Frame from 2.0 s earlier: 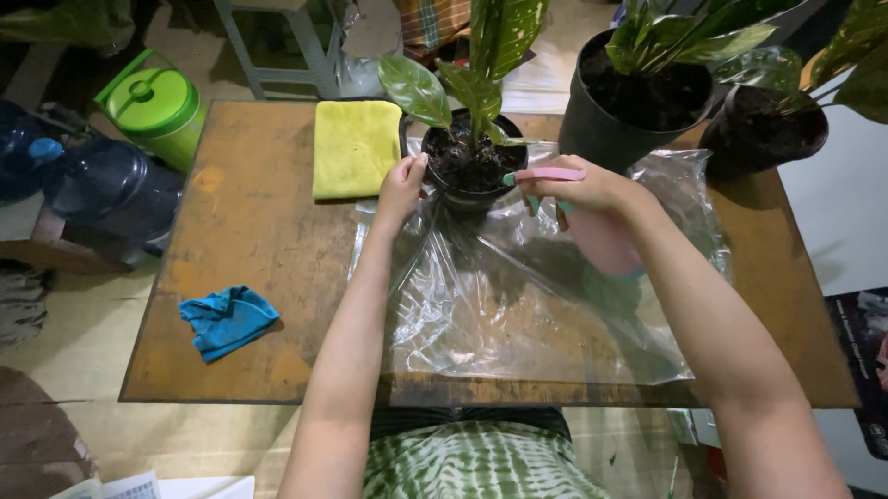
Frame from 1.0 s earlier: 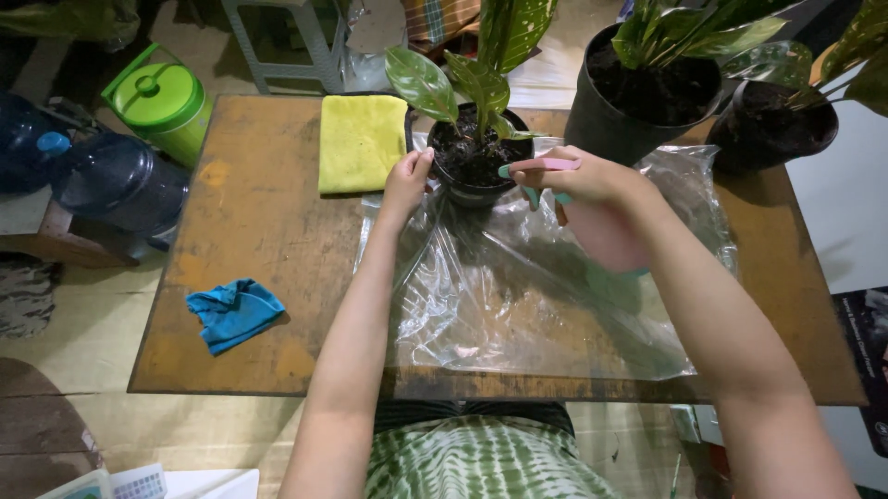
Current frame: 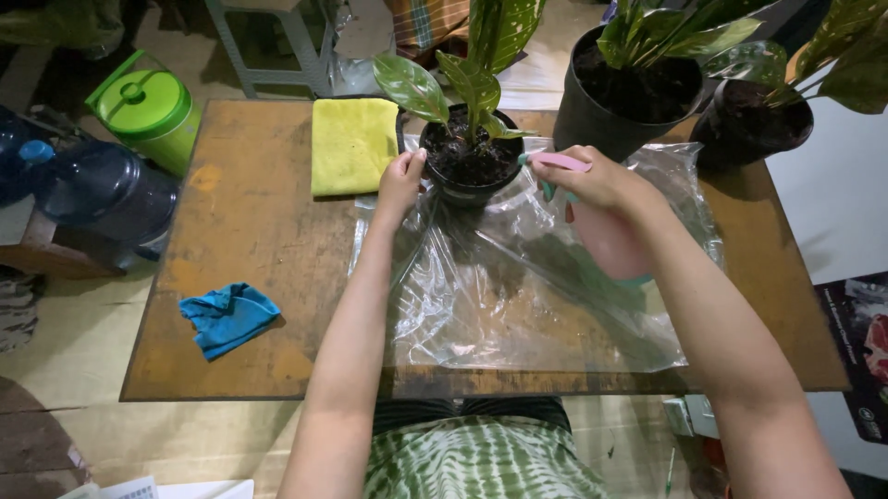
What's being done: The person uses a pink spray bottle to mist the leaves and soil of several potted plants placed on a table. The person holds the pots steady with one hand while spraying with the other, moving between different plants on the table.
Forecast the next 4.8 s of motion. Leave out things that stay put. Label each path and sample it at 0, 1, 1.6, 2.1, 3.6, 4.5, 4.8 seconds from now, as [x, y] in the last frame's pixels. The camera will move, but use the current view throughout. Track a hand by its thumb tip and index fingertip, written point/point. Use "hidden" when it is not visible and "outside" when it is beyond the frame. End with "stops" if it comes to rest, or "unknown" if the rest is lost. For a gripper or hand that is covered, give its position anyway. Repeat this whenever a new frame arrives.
pink spray bottle: [605, 231] [594, 228] [607, 260] [579, 252] [580, 257] [600, 231] [600, 231]
left hand: [423, 152]/[427, 169] [422, 151]/[426, 169] [427, 145]/[430, 163] [434, 157]/[436, 177] [454, 174]/[428, 192] [404, 160]/[397, 158] [398, 137]/[401, 136]
right hand: [534, 171]/[546, 194] [539, 149]/[550, 175] [549, 174]/[552, 203] [559, 160]/[553, 186] [578, 170]/[562, 182] [614, 255]/[674, 211] [541, 153]/[532, 145]

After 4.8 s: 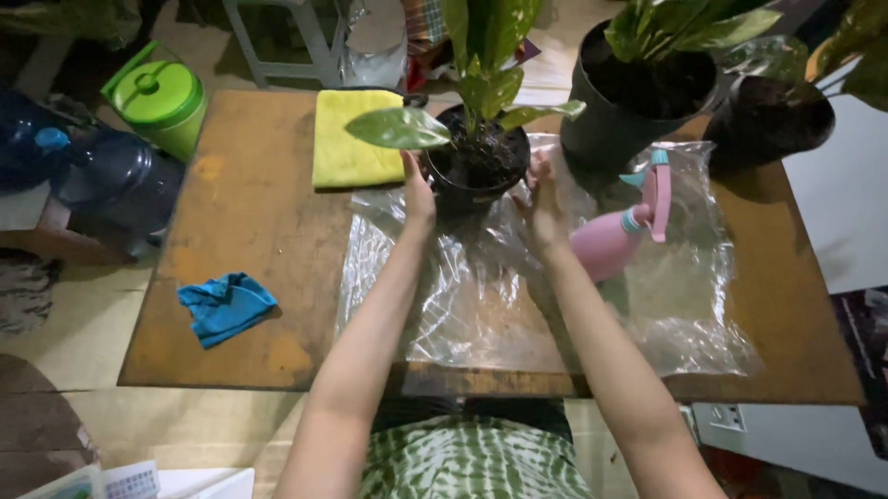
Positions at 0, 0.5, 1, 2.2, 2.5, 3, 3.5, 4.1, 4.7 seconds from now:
pink spray bottle: [610, 240] [610, 240] [610, 240] [610, 240] [621, 246] [661, 224] [671, 226] [667, 231] [663, 229]
small black pot with speckled plant: [476, 159] [488, 128] [485, 118] [499, 89] stops
left hand: [404, 141]/[408, 137] [417, 106]/[431, 110] [422, 115]/[425, 105] [473, 214]/[482, 201] [539, 200]/[549, 188] [612, 92]/[573, 66] [609, 85]/[575, 55] [611, 80]/[576, 51] [617, 79]/[582, 51]
right hand: [551, 161]/[543, 149] [540, 117]/[538, 118] [538, 118]/[539, 112] [635, 237]/[721, 221] [622, 215]/[684, 176] [684, 156]/[685, 141] [689, 115]/[668, 127] [683, 120]/[665, 137] [667, 116]/[651, 142]

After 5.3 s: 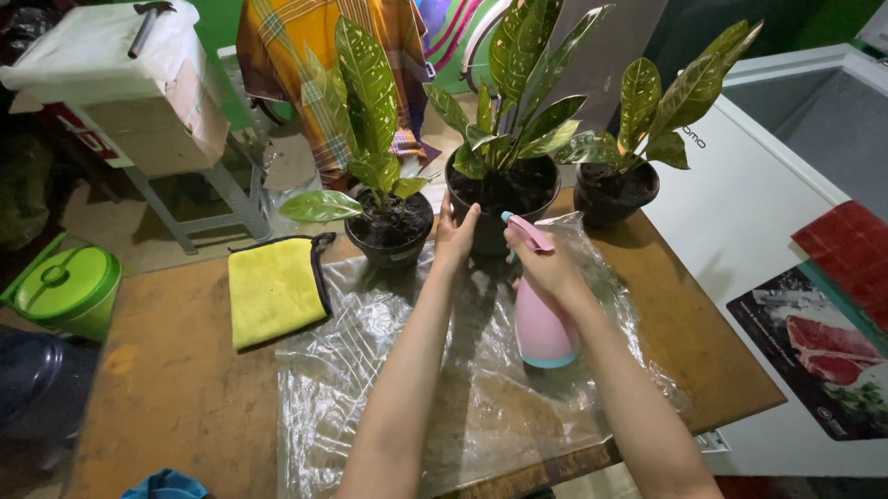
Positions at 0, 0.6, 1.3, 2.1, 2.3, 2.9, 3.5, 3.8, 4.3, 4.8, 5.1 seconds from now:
pink spray bottle: [542, 313] [542, 298] [549, 301] [567, 286] [571, 295] [581, 300] [587, 288] [589, 295] [594, 291] [583, 290] [567, 283]
right hand: [504, 232]/[505, 247] [491, 226]/[495, 232] [492, 226]/[498, 242] [541, 206]/[545, 192] [530, 216]/[537, 215] [534, 219]/[543, 225] [554, 204]/[559, 192] [554, 212]/[559, 201] [554, 206]/[558, 206] [542, 203]/[549, 219] [544, 197]/[547, 194]

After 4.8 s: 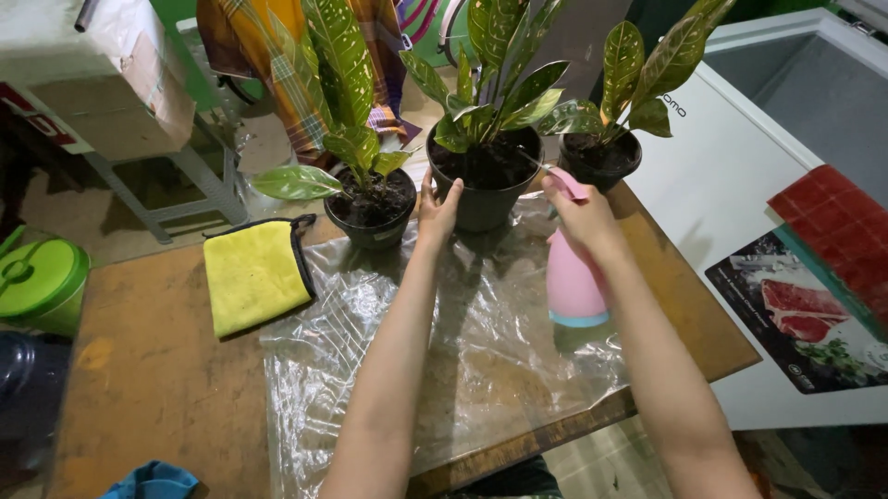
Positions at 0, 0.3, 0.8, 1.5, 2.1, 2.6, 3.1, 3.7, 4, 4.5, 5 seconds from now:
pink spray bottle: [576, 273] [559, 266] [549, 269] [547, 272] [547, 279] [544, 275] [553, 270] [553, 276] [552, 270] [563, 276] [569, 277]
right hand: [533, 184]/[540, 200] [534, 176]/[537, 173] [522, 184]/[524, 184] [515, 185]/[512, 207] [500, 191]/[506, 198] [501, 186]/[501, 200] [516, 184]/[519, 182] [511, 190]/[514, 191] [517, 184]/[521, 181] [527, 192]/[528, 185] [526, 189]/[530, 209]

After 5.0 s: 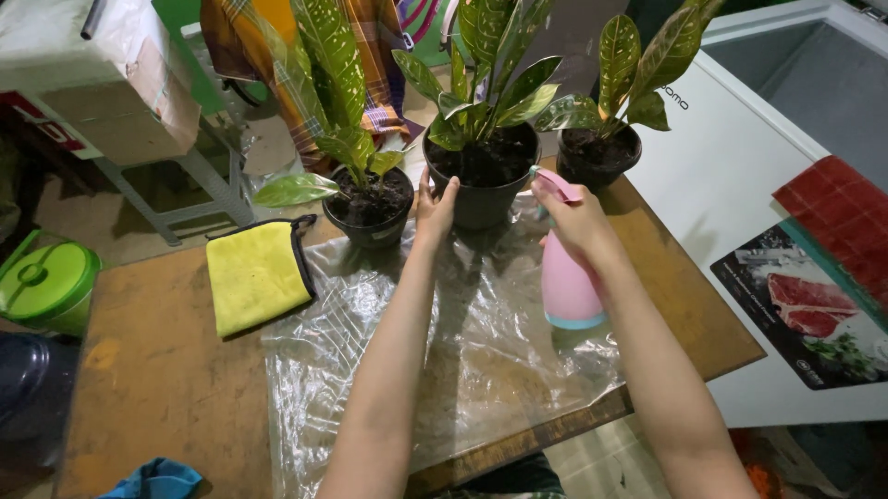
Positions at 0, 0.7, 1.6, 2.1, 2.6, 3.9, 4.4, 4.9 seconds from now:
pink spray bottle: [570, 276] [543, 268] [521, 280] [511, 276] [512, 265] [563, 279] [544, 254] [534, 265]
left hand: [458, 175]/[428, 162] [460, 178]/[429, 165] [459, 176]/[429, 164] [460, 178]/[430, 165] [469, 182]/[439, 167] [464, 183]/[437, 178] [459, 229]/[446, 207] [427, 261]/[408, 224]
right hand: [526, 189]/[531, 209] [506, 181]/[507, 197] [468, 204]/[483, 214] [458, 213]/[479, 213] [463, 201]/[486, 200] [542, 196]/[548, 187] [549, 203]/[552, 186] [493, 249]/[505, 223]

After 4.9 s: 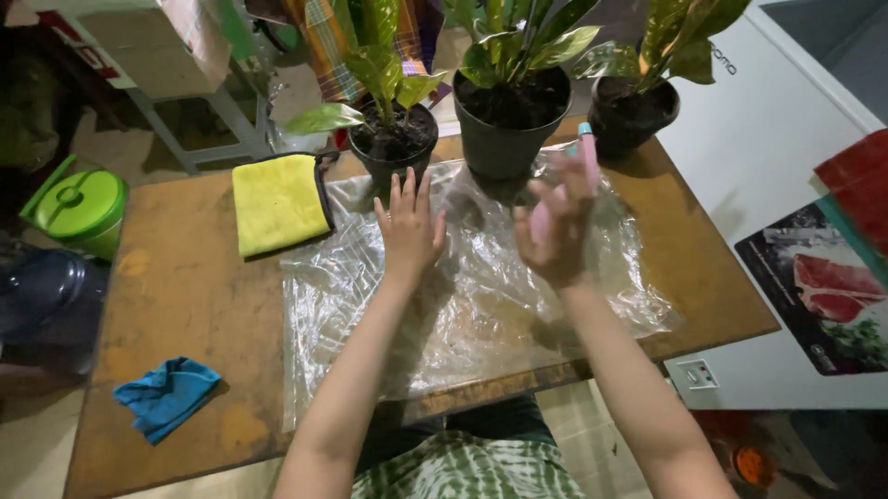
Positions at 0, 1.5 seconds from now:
left hand: [443, 214]/[427, 174] [434, 260]/[416, 234]
right hand: [511, 201]/[526, 173] [449, 254]/[461, 225]

